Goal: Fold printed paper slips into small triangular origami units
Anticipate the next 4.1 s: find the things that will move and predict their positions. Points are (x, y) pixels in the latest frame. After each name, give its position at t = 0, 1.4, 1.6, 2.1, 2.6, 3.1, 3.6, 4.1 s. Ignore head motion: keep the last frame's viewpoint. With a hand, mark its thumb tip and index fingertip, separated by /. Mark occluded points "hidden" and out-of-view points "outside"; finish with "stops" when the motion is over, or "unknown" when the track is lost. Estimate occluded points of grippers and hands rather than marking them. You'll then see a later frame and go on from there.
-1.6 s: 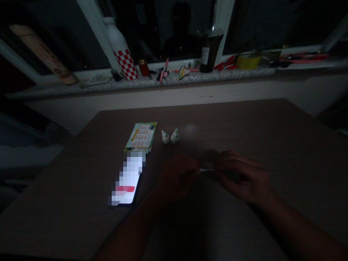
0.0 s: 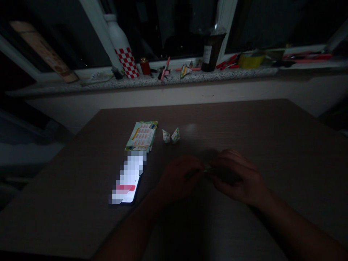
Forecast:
small folded printed paper slip: (206, 170) (208, 178) (208, 180) (206, 170) (197, 176) (194, 174) (193, 173) (197, 168)
left hand: (203, 174)/(206, 173) (210, 184)/(212, 179) (208, 186)/(210, 184) (193, 174)/(194, 172) (189, 182)/(194, 174) (189, 180)/(190, 177) (189, 179)/(192, 177) (189, 167)/(193, 169)
right hand: (214, 177)/(211, 167) (216, 180)/(216, 184) (211, 185)/(212, 188) (218, 176)/(221, 181) (210, 180)/(206, 175) (203, 183)/(198, 177) (203, 177)/(198, 175) (207, 169)/(201, 167)

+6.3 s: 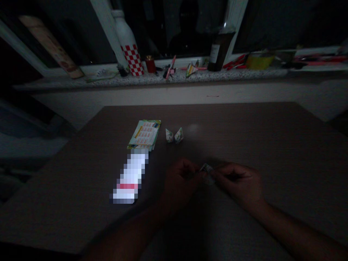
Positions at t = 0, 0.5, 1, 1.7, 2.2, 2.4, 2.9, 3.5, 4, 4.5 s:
left hand: (205, 175)/(193, 174) (207, 178)/(202, 169) (206, 175)/(197, 168) (203, 173)/(195, 169) (207, 177)/(194, 160) (207, 175)/(195, 161) (207, 176)/(194, 168) (206, 173)/(194, 167) (202, 170)/(194, 167) (198, 175)/(194, 172)
right hand: (212, 173)/(215, 178) (212, 173)/(216, 176) (209, 176)/(213, 167) (210, 172)/(214, 166) (212, 170)/(219, 165) (210, 173)/(215, 165) (210, 173)/(231, 176) (212, 170)/(235, 174) (210, 171)/(221, 171) (212, 176)/(205, 164)

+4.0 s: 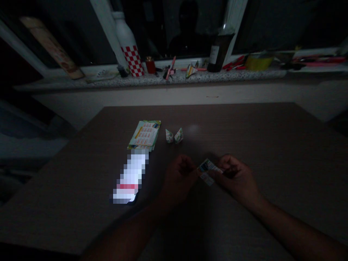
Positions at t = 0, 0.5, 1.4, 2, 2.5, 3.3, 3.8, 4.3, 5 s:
small folded printed paper slip: (208, 172) (206, 180) (210, 177) (207, 173) (207, 167) (208, 167) (208, 170) (210, 176) (210, 176)
left hand: (201, 170)/(193, 167) (198, 175)/(194, 172) (200, 183)/(205, 172) (199, 178)/(201, 173) (200, 177)/(202, 173) (202, 171)/(199, 174) (201, 173)/(207, 169) (204, 180)/(211, 169) (206, 179)/(209, 178)
right hand: (210, 171)/(221, 171) (211, 176)/(205, 164) (215, 173)/(211, 160) (217, 181)/(214, 171) (217, 176)/(215, 171) (213, 169)/(219, 178) (213, 170)/(220, 179) (215, 167)/(220, 174) (214, 181)/(211, 175)

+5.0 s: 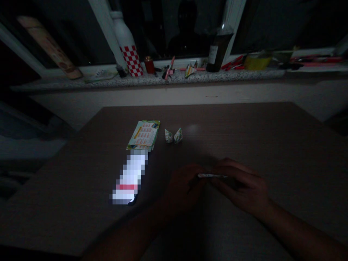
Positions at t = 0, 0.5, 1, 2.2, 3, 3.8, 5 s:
small folded printed paper slip: (209, 175) (208, 175) (207, 174) (209, 176) (213, 181) (216, 183) (211, 173)
left hand: (206, 179)/(209, 177) (204, 178)/(207, 176) (203, 178)/(205, 175) (204, 179)/(207, 178) (207, 184)/(210, 183) (209, 186)/(210, 187) (203, 175)/(203, 171)
right hand: (213, 181)/(211, 174) (216, 178)/(213, 174) (217, 178)/(215, 177) (219, 181)/(217, 177) (216, 184)/(214, 182) (213, 185)/(211, 183) (218, 176)/(217, 175)

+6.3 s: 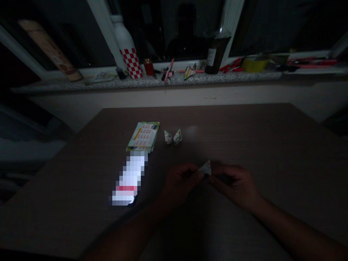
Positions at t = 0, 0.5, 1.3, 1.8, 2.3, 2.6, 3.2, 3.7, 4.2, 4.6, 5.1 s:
small folded printed paper slip: (206, 169) (204, 178) (204, 182) (208, 184) (206, 184) (205, 182) (203, 183) (206, 182) stops
left hand: (204, 174)/(204, 178) (205, 183)/(206, 180) (204, 185)/(204, 185) (206, 187)/(206, 186) (204, 187)/(205, 184) (201, 185)/(202, 184) (202, 186)/(204, 183) (203, 185)/(204, 184) (203, 184)/(204, 183) (203, 185)/(203, 183) (205, 186)/(204, 185)
right hand: (209, 178)/(208, 180) (212, 183)/(210, 181) (211, 185)/(210, 184) (210, 188)/(210, 187) (211, 187)/(209, 186) (211, 185)/(209, 183) (210, 186)/(207, 184) stops

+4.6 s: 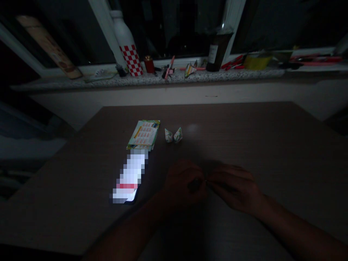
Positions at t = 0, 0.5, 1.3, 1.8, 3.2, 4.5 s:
left hand: (204, 183)/(204, 182) (206, 185)/(205, 184) (207, 187)/(202, 191) (203, 184)/(204, 174) (204, 181)/(206, 179) (205, 180)/(203, 186)
right hand: (211, 183)/(207, 183) (210, 186)/(208, 185) (209, 189)/(213, 194) (219, 179)/(218, 181) (213, 178)/(210, 176) (212, 180)/(210, 180)

